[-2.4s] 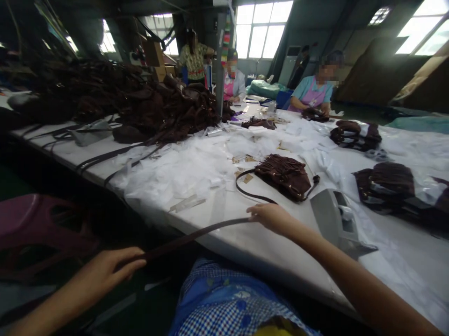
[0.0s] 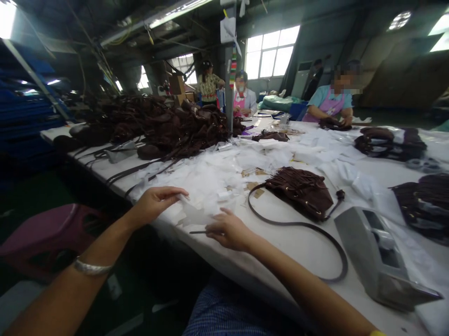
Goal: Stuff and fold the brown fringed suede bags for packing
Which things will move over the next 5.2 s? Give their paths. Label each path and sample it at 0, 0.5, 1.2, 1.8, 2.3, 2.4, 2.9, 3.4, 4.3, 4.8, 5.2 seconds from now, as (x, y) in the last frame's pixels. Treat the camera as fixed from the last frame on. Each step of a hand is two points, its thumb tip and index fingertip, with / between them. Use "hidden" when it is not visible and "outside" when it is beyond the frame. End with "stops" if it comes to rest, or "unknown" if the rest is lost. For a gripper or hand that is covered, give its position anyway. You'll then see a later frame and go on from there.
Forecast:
brown fringed suede bag with long strap: (300, 191) (285, 197) (274, 203) (286, 201) (291, 203) (292, 203) (291, 204) (287, 210) (302, 206) (304, 214) (306, 216)
long translucent white strap sleeve: (194, 215) (194, 275) (174, 253) (183, 247) (185, 246) (185, 246) (184, 253) (169, 254) (180, 289) (193, 271) (204, 276)
left hand: (182, 196)/(185, 194) (147, 233)/(150, 224) (176, 253)/(177, 252) (189, 251)/(191, 244) (199, 248)/(199, 242) (199, 248)/(200, 242) (201, 257)/(202, 248) (208, 278)/(211, 265) (186, 295)/(178, 309) (194, 276)/(200, 276) (199, 283)/(197, 295)
right hand: (208, 239)/(204, 238) (181, 231)/(176, 237) (199, 276)/(195, 282) (203, 300)/(199, 308) (213, 296)/(218, 321) (214, 294)/(218, 318) (212, 292)/(211, 304) (213, 295)/(210, 251) (252, 315)/(252, 321) (257, 257)/(245, 265) (233, 285)/(224, 282)

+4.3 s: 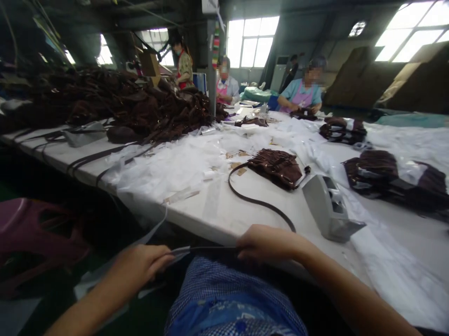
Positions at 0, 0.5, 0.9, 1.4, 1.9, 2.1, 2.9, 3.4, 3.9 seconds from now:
long translucent white strap sleeve: (170, 252) (183, 232) (194, 231) (188, 233) (188, 226) (193, 225) (149, 209) (203, 206) (210, 216)
left hand: (177, 255)/(170, 269) (185, 234)/(190, 237) (191, 235)/(188, 249) (195, 228)/(195, 243) (191, 218)/(189, 236) (193, 218)/(189, 234) (200, 199)/(195, 213) (200, 194)/(205, 187) (207, 213)/(207, 229)
right hand: (238, 256)/(238, 262) (241, 213)/(231, 221) (222, 233)/(214, 234) (206, 224)/(199, 230) (216, 220)/(199, 217) (208, 227)/(189, 208) (207, 211)/(207, 213) (216, 200)/(221, 209) (224, 212)/(211, 194)

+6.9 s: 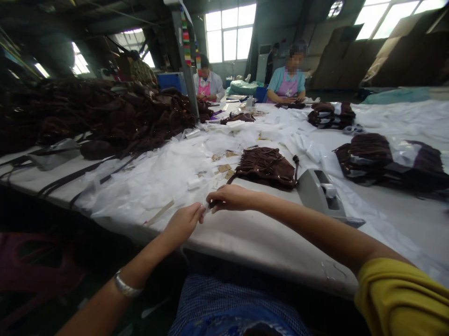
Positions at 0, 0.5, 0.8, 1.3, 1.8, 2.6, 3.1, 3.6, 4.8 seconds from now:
brown fringed suede bag with long strap: (267, 166) (269, 165) (269, 165) (267, 166) (267, 166) (268, 172) (261, 190) (271, 176) (270, 167)
long translucent white strap sleeve: (201, 214) (186, 223) (188, 223) (192, 227) (192, 227) (148, 261) (160, 247) (165, 221) (153, 225)
left hand: (204, 208)/(201, 222) (213, 193)/(209, 205) (220, 186)/(216, 197) (231, 181)/(228, 186) (225, 187)/(220, 194) (143, 280)/(148, 282) (142, 170)/(140, 171) unknown
right hand: (215, 210)/(212, 205) (225, 192)/(223, 190) (228, 188)/(222, 185) (232, 188)/(225, 181) (234, 183)/(230, 179) (228, 179)/(220, 176) outside/(163, 319) (271, 253)/(275, 264) (242, 207)/(239, 212)

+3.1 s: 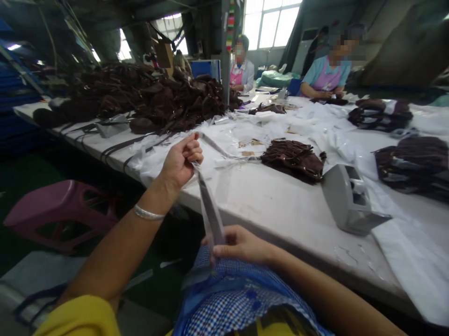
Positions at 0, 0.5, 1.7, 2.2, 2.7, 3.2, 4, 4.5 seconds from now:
brown fringed suede bag with long strap: (293, 160) (300, 157) (298, 153) (301, 153) (299, 154) stops
long translucent white strap sleeve: (206, 191) (203, 181) (192, 183) (193, 181) (193, 186) (194, 185) (198, 182) (203, 166)
right hand: (214, 253)/(201, 240) (288, 220)/(290, 230) (266, 184)/(260, 190) (261, 186)/(256, 189) (271, 182)/(266, 186) (271, 198)/(266, 202) (270, 188)/(267, 192) (270, 189)/(267, 192)

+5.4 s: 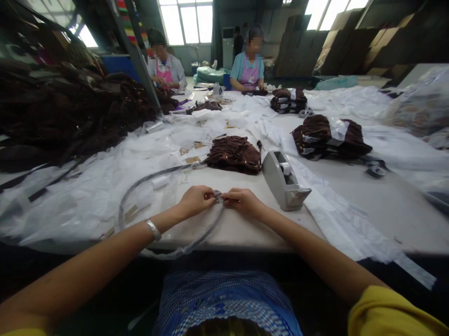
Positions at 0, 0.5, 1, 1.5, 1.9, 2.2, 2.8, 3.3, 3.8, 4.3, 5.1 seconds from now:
long translucent white strap sleeve: (122, 215) (121, 219) (118, 225) (107, 218) (113, 207) (119, 200) (128, 197) (135, 193) (143, 192) (150, 194) (160, 190)
left hand: (216, 198)/(215, 199) (216, 198)/(211, 204) (218, 206)/(217, 202) (205, 203)/(213, 203) (220, 210)/(219, 210) (219, 209)/(222, 210) (225, 214)/(225, 211) (225, 213)/(230, 213) (230, 220)/(235, 216) (229, 222)/(236, 217) (231, 213)/(236, 215)
right hand: (226, 204)/(219, 198) (221, 204)/(217, 202) (219, 200)/(214, 199) (221, 200)/(218, 205) (223, 210)/(222, 211) (232, 209)/(230, 214) (235, 211)/(231, 213) (239, 213)/(234, 217) (245, 214)/(238, 218) stops

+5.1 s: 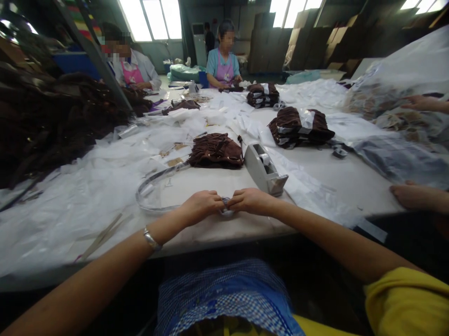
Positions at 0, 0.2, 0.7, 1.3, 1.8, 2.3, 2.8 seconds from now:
long translucent white strap sleeve: (140, 198) (147, 203) (148, 203) (153, 200) (167, 198) (172, 196) (184, 193)
left hand: (219, 210)/(223, 210) (230, 214)/(226, 211) (222, 213)/(226, 211) (218, 211)/(224, 206) (218, 218)/(223, 212) (214, 217)/(224, 209) (219, 222)/(227, 208)

